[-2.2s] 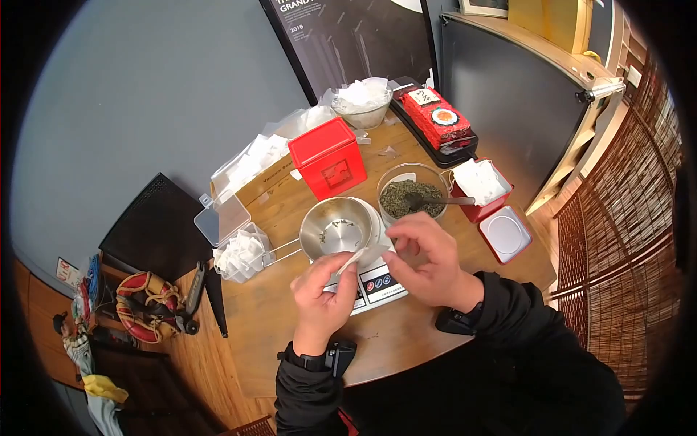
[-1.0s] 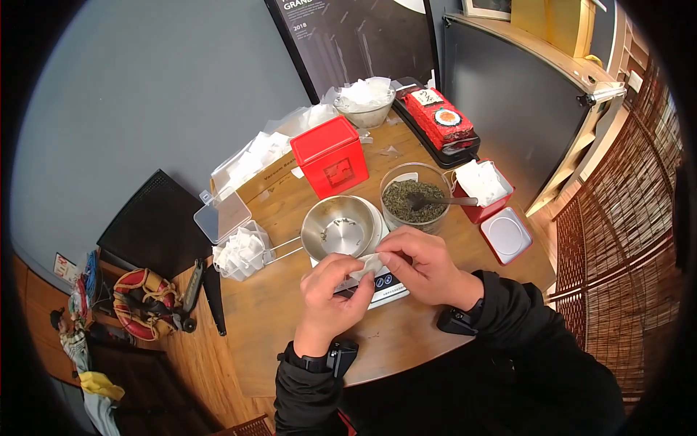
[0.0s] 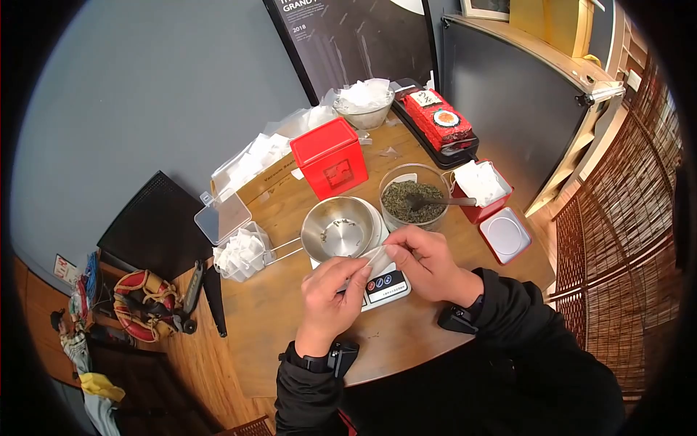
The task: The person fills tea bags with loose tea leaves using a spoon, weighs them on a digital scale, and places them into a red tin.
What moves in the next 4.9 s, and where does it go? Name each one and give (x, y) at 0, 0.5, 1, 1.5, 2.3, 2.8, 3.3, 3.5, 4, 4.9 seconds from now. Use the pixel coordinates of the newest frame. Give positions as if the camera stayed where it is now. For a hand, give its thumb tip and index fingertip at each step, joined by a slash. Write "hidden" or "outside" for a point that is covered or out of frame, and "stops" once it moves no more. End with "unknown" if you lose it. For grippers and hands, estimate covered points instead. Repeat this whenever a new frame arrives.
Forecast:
white drawstring tea bag: (376, 261) (375, 265) (377, 277) (312, 233) (324, 233) (328, 234) (330, 234) (333, 235) stops
metal spoon: (441, 202) (441, 202) (441, 202) (441, 202) (442, 203) (444, 203) (435, 203) (435, 200) (440, 197) (393, 222)
left hand: (367, 267)/(364, 264) (368, 268)/(369, 264) (367, 269)/(370, 264) (298, 247)/(292, 238) (309, 244)/(307, 236) (311, 245)/(310, 237) (314, 245)/(313, 237) (316, 245)/(315, 237) (323, 247)/(321, 240) (338, 245)/(337, 240)
right hand: (390, 250)/(387, 246) (391, 259)/(374, 246) (387, 267)/(369, 256) (443, 222)/(445, 230) (454, 196)/(447, 195) (458, 194)/(448, 196) (463, 191)/(452, 194) (472, 189)/(461, 192) (477, 186)/(466, 190) (440, 202)/(426, 207)

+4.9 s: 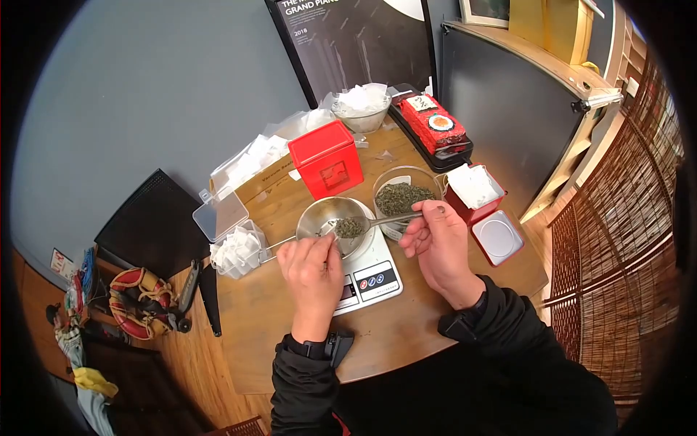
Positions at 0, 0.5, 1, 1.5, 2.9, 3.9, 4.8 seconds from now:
metal spoon: (384, 220) (385, 225) (379, 222) (370, 226) (342, 235) (332, 233) (430, 196)
left hand: (332, 243)/(331, 237) (331, 247)/(326, 229) (331, 249)/(327, 227) (332, 249)/(330, 225) (327, 247)/(314, 224) (328, 249)/(313, 224) (318, 246)/(302, 225)
right hand: (432, 202)/(417, 207) (418, 210)/(407, 212) (406, 211)/(397, 212) (385, 222)/(378, 219) (350, 241)/(351, 234) (342, 229)/(344, 225) (448, 186)/(443, 192)

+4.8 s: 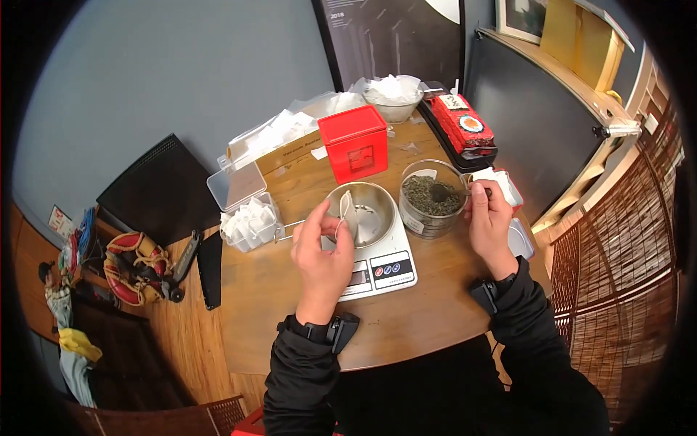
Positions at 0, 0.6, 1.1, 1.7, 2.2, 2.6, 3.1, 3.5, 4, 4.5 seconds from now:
white drawstring tea bag: (348, 215) (354, 213) (357, 213) (361, 213) (364, 213) (363, 215) (359, 217) (356, 215) (347, 216) (354, 216)
metal spoon: (458, 192) (462, 198) (465, 193) (464, 192) (419, 203) (412, 207) (390, 210) (385, 210) (373, 215) (460, 189)
left hand: (342, 226)/(329, 202) (346, 229)/(333, 204) (347, 228)/(333, 205) (353, 229)/(341, 203) (357, 231)/(349, 204) (358, 231)/(353, 204) (356, 232)/(350, 206) (354, 230)/(342, 205) (348, 228)/(332, 202) (348, 230)/(333, 204)
right hand: (477, 185)/(470, 190) (482, 188)/(468, 193) (497, 184)/(484, 188) (504, 185)/(489, 187) (460, 188)/(446, 194) (441, 195)/(430, 198) (398, 209)/(398, 206) (388, 214)/(390, 207) (382, 223)/(383, 213) (481, 183)/(471, 186)

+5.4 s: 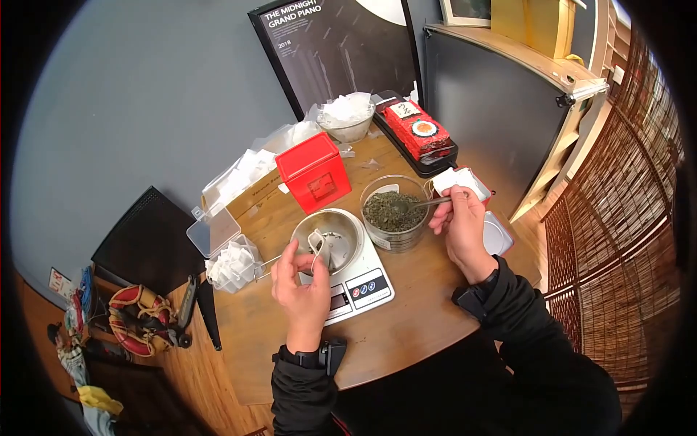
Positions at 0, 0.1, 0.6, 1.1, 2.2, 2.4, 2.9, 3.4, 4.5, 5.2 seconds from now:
white drawstring tea bag: (319, 246) (320, 246) (323, 244) (323, 246) (318, 248) (317, 248) (316, 244) (292, 246) (217, 265) (222, 264)
metal spoon: (424, 204) (425, 203) (427, 199) (377, 221) (339, 236) (336, 235) (356, 226) (392, 218) (392, 223) (393, 223)
left hand: (316, 262)/(296, 241) (316, 263)/(296, 241) (319, 262)/(299, 241) (320, 260)/(302, 238) (322, 262)/(302, 240) (321, 261)/(301, 239) (312, 258)/(289, 239) (286, 252)/(276, 241) (204, 265)/(199, 256) (241, 267)/(210, 248)
right hand: (456, 186)/(445, 192) (459, 185)/(447, 191) (462, 183)/(449, 189) (420, 196)/(406, 206) (335, 236)/(340, 230) (332, 239)/(335, 232) (359, 236)/(359, 229) (417, 221)/(409, 217) stops

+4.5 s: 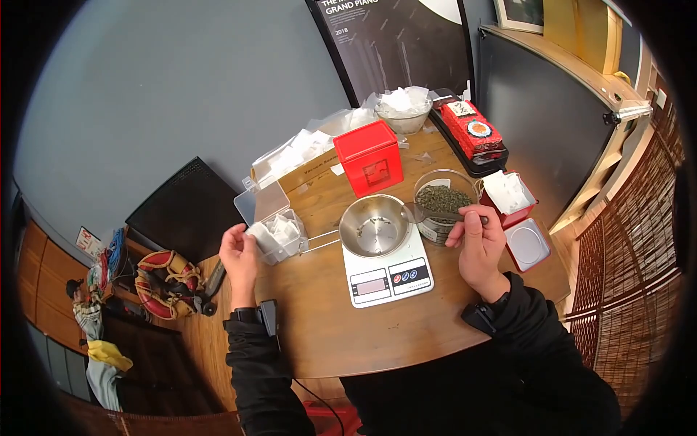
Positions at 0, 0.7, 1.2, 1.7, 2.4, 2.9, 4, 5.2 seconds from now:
metal spoon: (442, 216) (443, 216) hidden hidden (455, 207) (477, 195) (473, 206) (473, 206)
white drawstring tea bag: hidden hidden hidden hidden hidden hidden (496, 184) (517, 216)
left hand: (249, 235)/(245, 226) (287, 241)/(257, 220) (285, 231)/(261, 231) (268, 237)/(255, 231) (279, 235)/(258, 230) (281, 234)/(259, 230) (302, 226)/(281, 214) (311, 232)/(296, 222)

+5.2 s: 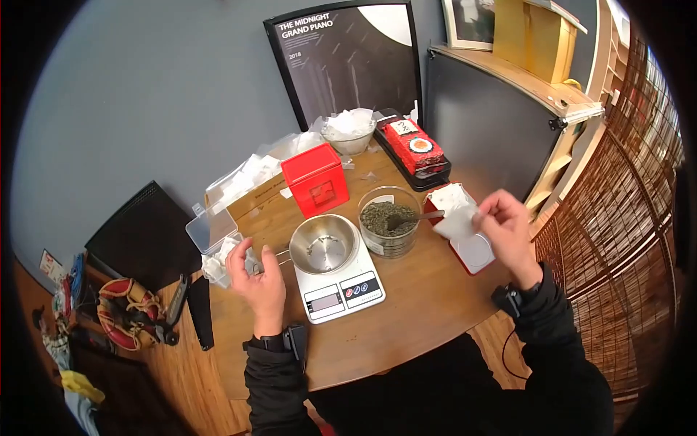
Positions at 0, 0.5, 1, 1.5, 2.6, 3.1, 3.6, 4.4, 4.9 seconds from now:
white drawstring tea bag: (457, 222) (337, 275) (343, 284) (347, 290) (344, 292) (348, 295) (354, 298) stops
left hand: (262, 252)/(248, 242) (323, 278)/(310, 257) (332, 288)/(335, 274) (336, 291)/(338, 283) (336, 290)/(339, 284) (338, 293)/(340, 287) (340, 293)/(340, 291) (345, 294)/(347, 291) (349, 296)/(352, 290)
right hand: (476, 212)/(478, 212) (348, 274)/(348, 254) (350, 285)/(351, 272) (349, 288)/(351, 278) (352, 290)/(351, 284) (352, 292)/(352, 286) (356, 292)/(358, 285) (368, 285)/(359, 285) (367, 284)/(359, 285)

